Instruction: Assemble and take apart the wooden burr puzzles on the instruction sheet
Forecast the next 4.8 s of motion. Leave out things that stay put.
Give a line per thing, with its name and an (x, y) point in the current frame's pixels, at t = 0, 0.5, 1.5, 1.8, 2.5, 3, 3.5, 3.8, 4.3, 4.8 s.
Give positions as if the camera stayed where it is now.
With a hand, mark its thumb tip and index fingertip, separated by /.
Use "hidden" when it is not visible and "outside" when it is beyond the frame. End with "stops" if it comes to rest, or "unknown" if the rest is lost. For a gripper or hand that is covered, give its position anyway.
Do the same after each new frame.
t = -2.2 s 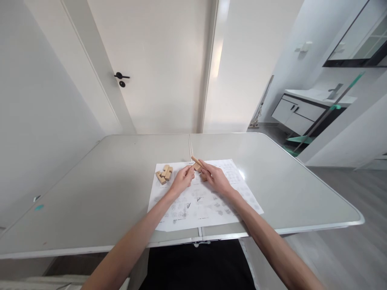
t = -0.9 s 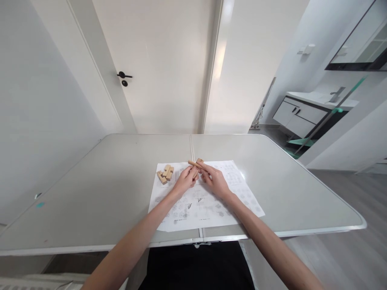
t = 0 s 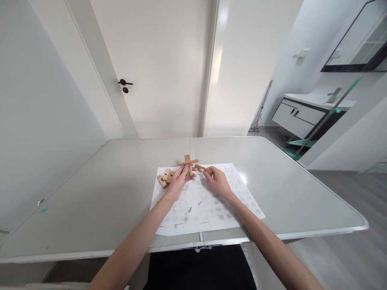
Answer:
dark wooden cross burr puzzle: (189, 163) (193, 165) (197, 170) (198, 169) (199, 169) (196, 169) (197, 170) (198, 170) (203, 163) (200, 165)
dark wooden puzzle slat: (203, 169) (213, 164) (203, 165) (202, 166) (203, 166) (199, 168) (199, 169) hidden hidden hidden
left hand: (190, 165)/(194, 166) (193, 167)/(194, 170) (197, 170)/(197, 174) (198, 171)/(196, 165) (198, 173)/(196, 164) (195, 171)/(195, 164) (198, 172)/(195, 163) (199, 173)/(199, 165) (196, 168)/(191, 162) (194, 168)/(192, 165)
right hand: (204, 172)/(206, 175) (214, 161)/(211, 166) (207, 166)/(202, 166) (206, 167)/(205, 168) (207, 167)/(207, 172) (204, 169)/(202, 170) (204, 169)/(202, 171) (204, 172)/(203, 175) (207, 165)/(206, 171) (203, 170)/(199, 171)

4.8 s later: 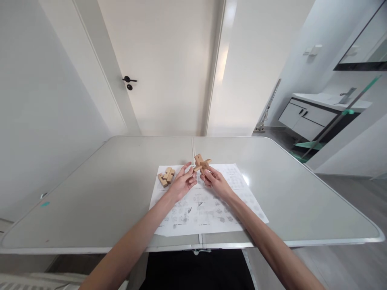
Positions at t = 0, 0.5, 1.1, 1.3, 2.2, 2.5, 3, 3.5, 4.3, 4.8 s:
dark wooden cross burr puzzle: (201, 164) (203, 164) (232, 163) stops
light notched wooden puzzle piece: (163, 180) (163, 180) (166, 176) (165, 176) (180, 182) (183, 183) (189, 184) (184, 175) (183, 172) (193, 178)
light notched wooden puzzle piece: (171, 175) (171, 175) (169, 177) (170, 177) (187, 183) (189, 183) (199, 185) (201, 175) (199, 172) (197, 173)
light notched wooden puzzle piece: (167, 173) (167, 173) (167, 174) (167, 175) (183, 181) (186, 181) (194, 185) (190, 188) stops
left hand: (195, 168)/(193, 165) (191, 164)/(193, 166) (177, 184)/(174, 168) (176, 185)/(173, 167) (185, 196)/(184, 172) (192, 196)/(190, 177) (196, 198)/(194, 177) (185, 182)/(188, 173) (181, 170)/(188, 176) (189, 174)/(191, 191)
right hand: (204, 170)/(200, 171) (205, 170)/(204, 175) (225, 160)/(225, 165) (218, 162)/(219, 167) (208, 167)/(210, 172) (206, 169)/(207, 174) (199, 175)/(201, 174) (200, 181)/(199, 171) (200, 178)/(196, 177) (196, 181)/(190, 176)

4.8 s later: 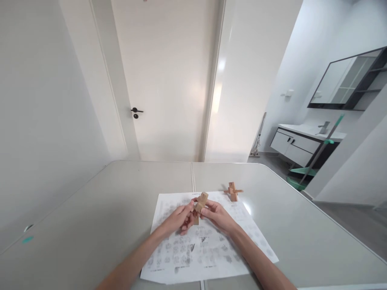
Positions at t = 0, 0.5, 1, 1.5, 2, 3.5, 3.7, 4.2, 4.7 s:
light notched wooden puzzle piece: (202, 201) (198, 210) (199, 214) (201, 206) (199, 201) (200, 204) (198, 203) (196, 203) (197, 206)
left hand: (194, 202)/(195, 221) (195, 205)/(195, 208) (195, 205)/(190, 211) (193, 204)/(189, 212) (192, 200)/(189, 209) (201, 213)/(198, 198) (201, 213)/(198, 199) (200, 212)/(197, 199) (201, 215)/(198, 199)
right hand: (201, 210)/(195, 204) (198, 221)/(194, 220) (199, 212)/(198, 218) (205, 199)/(202, 201) (202, 202)/(197, 196) (200, 206)/(196, 203) (201, 205)/(196, 200) (203, 203)/(201, 201) (201, 205)/(202, 204)

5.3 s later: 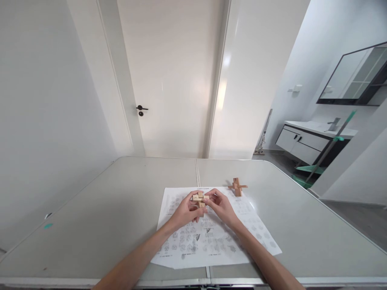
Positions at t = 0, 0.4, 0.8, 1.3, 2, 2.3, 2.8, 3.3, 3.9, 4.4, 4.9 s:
light notched wooden puzzle piece: (200, 197) (200, 197) (200, 197) (199, 197) (200, 197) (201, 196) (200, 196) (188, 188) (191, 191) (197, 197) (198, 198)
light notched wooden puzzle piece: (201, 199) (201, 199) (201, 199) (202, 198) (203, 198) (202, 199) (201, 198) (189, 189) (191, 189) (196, 193) (196, 194)
light notched wooden puzzle piece: (201, 210) (201, 210) (201, 210) (201, 210) (201, 210) (201, 210) (201, 210) (201, 210) (205, 200) (206, 197) (209, 199)
left hand: (207, 209)/(204, 194) (206, 208)/(204, 195) (207, 210)/(204, 196) (207, 209)/(203, 195) (207, 212)/(202, 198) (207, 215)/(203, 196) (207, 214)/(204, 195) (196, 194)/(191, 184) (199, 196)/(193, 186) (203, 204)/(198, 189) (205, 207)/(199, 190)
right hand: (205, 199)/(207, 197) (204, 200)/(206, 198) (205, 200)/(205, 199) (204, 199)/(204, 198) (204, 200)/(205, 198) (205, 200)/(204, 200) (205, 199)/(204, 199) (204, 200)/(205, 198) (200, 208)/(202, 194) (202, 203)/(207, 190) (206, 197)/(210, 195)

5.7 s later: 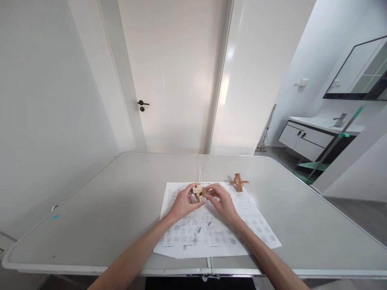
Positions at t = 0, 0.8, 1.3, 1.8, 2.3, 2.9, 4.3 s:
light notched wooden puzzle piece: (199, 193) (199, 195) (199, 195) (200, 194) (202, 195) (224, 182) (227, 182)
left hand: (205, 203)/(201, 185) (207, 205)/(203, 188) (207, 206)/(204, 188) (208, 206)/(204, 186) (206, 204)/(203, 183) (204, 199)/(202, 187) (186, 180)/(184, 181)
right hand: (206, 194)/(205, 191) (205, 197)/(204, 193) (204, 197)/(202, 192) (207, 192)/(204, 194) (208, 189)/(210, 201) (224, 181)/(225, 185) (214, 184)/(218, 189)

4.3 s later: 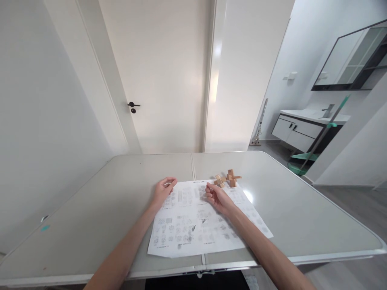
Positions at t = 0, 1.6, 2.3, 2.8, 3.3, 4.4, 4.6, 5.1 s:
dark wooden cross burr puzzle: (232, 178) (232, 178) (232, 178) (232, 178) (232, 178) (193, 192) stops
left hand: (178, 180)/(177, 182) (173, 177)/(171, 181) (173, 178)/(170, 182) (172, 178)/(170, 181) (171, 178)/(169, 181) (196, 206)/(194, 183) (197, 206)/(195, 184) (197, 206)/(192, 182)
right hand: (207, 183)/(210, 187) (229, 172)/(227, 180) unknown

